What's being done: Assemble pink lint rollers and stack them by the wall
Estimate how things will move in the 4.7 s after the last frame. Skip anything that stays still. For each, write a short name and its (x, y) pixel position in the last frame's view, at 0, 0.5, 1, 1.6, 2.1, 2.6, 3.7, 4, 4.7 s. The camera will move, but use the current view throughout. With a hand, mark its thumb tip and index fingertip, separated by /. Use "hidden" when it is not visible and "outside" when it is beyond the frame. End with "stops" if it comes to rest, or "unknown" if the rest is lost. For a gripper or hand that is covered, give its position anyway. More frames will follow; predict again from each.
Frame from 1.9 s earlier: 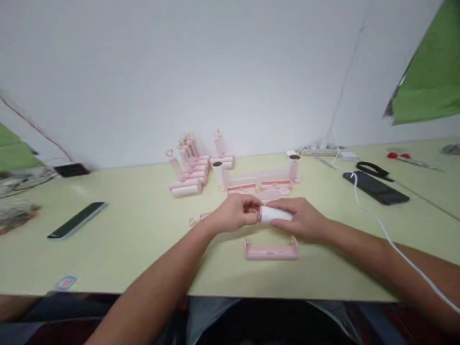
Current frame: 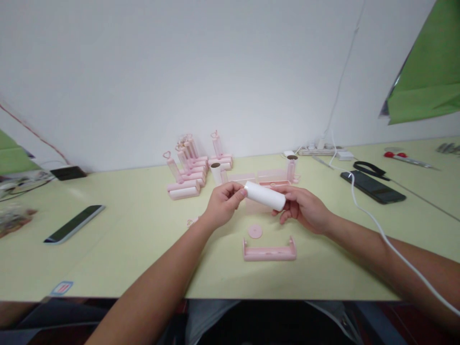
white lint paper roll: (265, 196) (264, 195) (263, 191) (259, 187) (253, 193) (252, 191) (242, 184) (243, 184) (239, 183)
pink round end cap: (284, 203) (282, 202) (283, 197) (281, 195) (274, 223) hidden (273, 228) stops
pink roller holder frame: (270, 253) (270, 253) (270, 253) (270, 253) (268, 272) (261, 284) (260, 214) stops
left hand: (248, 192)/(244, 197) (246, 189)/(242, 196) (245, 189)/(242, 194) (241, 186)/(238, 191) (237, 188)/(233, 195) (236, 186)/(233, 193) (226, 180)/(224, 187) (228, 180)/(226, 187) (224, 179)/(223, 186)
right hand: (283, 197)/(268, 191) (282, 201)/(270, 191) (282, 195)/(276, 187) (282, 193)/(279, 189) (277, 226)/(263, 223) (270, 271)/(259, 260) (273, 215)/(273, 216) (270, 217)/(270, 219) (258, 244)/(262, 241)

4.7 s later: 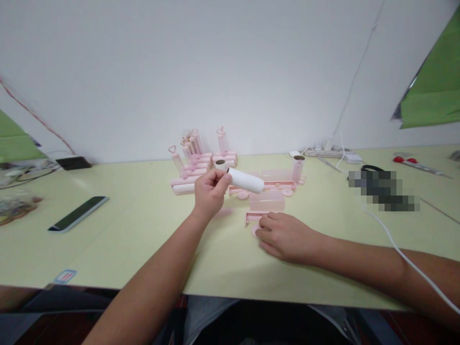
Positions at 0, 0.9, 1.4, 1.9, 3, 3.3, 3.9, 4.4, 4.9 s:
white lint paper roll: (246, 181) (241, 194) (243, 196) (239, 193) stops
translucent pink handle: (224, 213) (224, 213) (224, 213) (221, 213) (291, 213) (295, 222) (297, 200) (246, 201) (242, 208)
pink heart-shaped handle tip: hidden hidden hidden hidden hidden hidden (226, 190) (224, 211) (230, 211)
left hand: (229, 176)/(227, 183) (237, 185)/(236, 189) (239, 190)/(239, 188) (213, 224)/(215, 214) (277, 224)/(283, 219) (281, 232)/(291, 228) (230, 200)/(231, 188) (227, 214)/(226, 210) (230, 222)/(232, 211)
right hand: (261, 244)/(264, 241) (266, 243)/(263, 235) (272, 219)/(269, 204) (272, 220)/(267, 205) (287, 213)/(297, 229) (286, 225)/(299, 237) (289, 205)/(287, 200) (244, 200)/(247, 196) (239, 209)/(245, 206)

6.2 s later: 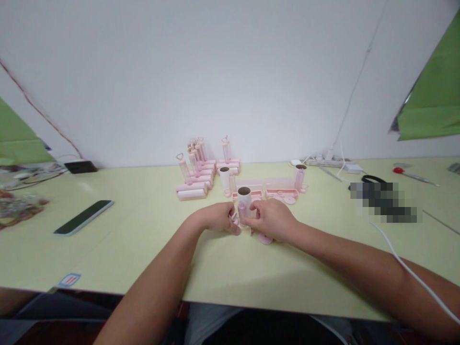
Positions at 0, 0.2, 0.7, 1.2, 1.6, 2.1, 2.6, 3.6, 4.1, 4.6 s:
left hand: (240, 233)/(238, 220) (239, 232)/(235, 220) (240, 232)/(231, 225) (225, 229)/(223, 223) (225, 219)/(226, 218) (226, 218)/(227, 216) (230, 216)/(227, 214) (233, 214)/(228, 213) stops
right hand: (245, 220)/(253, 217) (248, 220)/(256, 215) (284, 203)/(290, 213) (292, 194)/(300, 205) (290, 196)/(296, 207) (286, 199)/(292, 209) stops

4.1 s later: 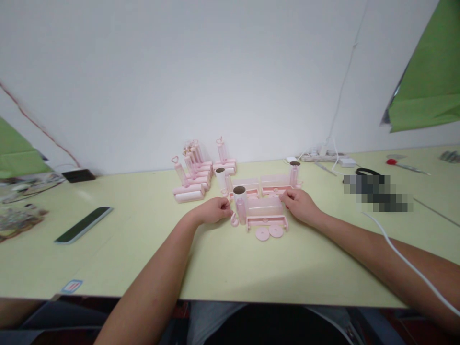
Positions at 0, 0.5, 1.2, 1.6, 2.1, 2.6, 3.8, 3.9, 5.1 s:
white lint paper roll: (239, 198) (239, 198) (239, 198) (240, 199) (234, 194) (219, 179) (240, 191) (244, 192) (260, 198)
pink round end cap: (276, 231) (276, 231) (275, 232) (274, 233) (275, 236) (275, 240) (278, 219) (280, 215) (284, 207)
left hand: (231, 214)/(226, 214) (231, 214)/(226, 214) (232, 204)/(223, 206) (236, 197)/(238, 191) (232, 197)/(228, 198) (210, 173)/(208, 180) (224, 182)/(226, 186) (228, 185)/(229, 190) (244, 194)/(237, 202)
right hand: (282, 196)/(288, 205) (282, 196)/(289, 205) (276, 232)/(272, 232) (280, 236)/(274, 235) (284, 246)/(279, 245) (284, 248)/(277, 246) (278, 227)/(280, 212) (281, 224)/(284, 207) (282, 217)/(292, 197)

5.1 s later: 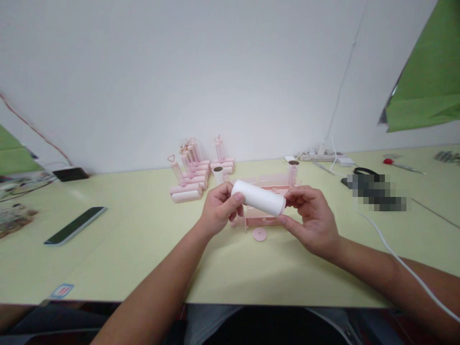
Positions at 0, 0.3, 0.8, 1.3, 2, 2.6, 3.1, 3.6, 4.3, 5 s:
white lint paper roll: (259, 198) (257, 195) (243, 181) (239, 180) (240, 183) (251, 233) (254, 233) (256, 235) (255, 229) (253, 229)
pink round end cap: (283, 207) (284, 207) (264, 223) (267, 235) (274, 243) (276, 208) (273, 216) (272, 219) (270, 207) (268, 209)
left hand: (242, 195)/(235, 203) (240, 192)/(238, 197) (226, 180)/(227, 186) (223, 178)/(225, 185) (222, 178)/(226, 183) (263, 237)/(260, 210) (266, 231)/(270, 218) (265, 232)/(271, 219) (262, 222)/(267, 212) (262, 221)/(266, 212)
right hand: (282, 218)/(291, 197) (283, 215)/(288, 201) (281, 215)/(275, 213) (274, 243)/(272, 245) (279, 250)/(276, 246) (279, 223)/(288, 223) (277, 232)/(281, 227) (277, 234)/(278, 227) (278, 240)/(291, 189) (271, 250)/(265, 206)

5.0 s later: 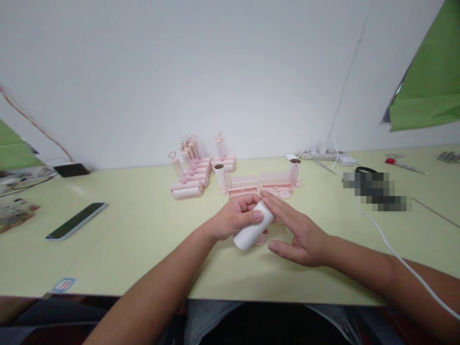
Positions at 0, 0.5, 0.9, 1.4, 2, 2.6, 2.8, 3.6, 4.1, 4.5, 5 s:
white lint paper roll: (254, 226) (255, 225) (256, 224) (254, 223) (271, 218) (288, 217) (296, 203) (291, 196) (283, 199) (281, 199) (283, 195)
pink round end cap: (259, 241) (259, 241) (259, 241) (259, 241) (259, 241) (259, 241) (259, 231) (259, 197) (262, 200) (261, 199) (267, 188)
pink round end cap: (269, 206) (271, 203) (268, 208) (267, 203) (287, 206) hidden hidden hidden hidden hidden hidden
left hand: (263, 219)/(267, 209) (263, 218)/(266, 209) (265, 224)/(267, 210) (266, 217)/(264, 202) (270, 219)/(271, 215) (263, 211)/(267, 219) (266, 236)/(268, 231) (259, 211)/(257, 200) (264, 213)/(260, 199) (262, 212)/(260, 199) (265, 215)/(252, 181)
right hand: (272, 248)/(266, 203) (278, 236)/(292, 183) (272, 242)/(274, 193) (269, 237)/(262, 200) (276, 225)/(282, 199) (293, 205)/(287, 188) (309, 184)/(296, 176) (306, 186)/(297, 186) (297, 190)/(289, 191) (290, 190)/(285, 194) (291, 186)/(283, 188)

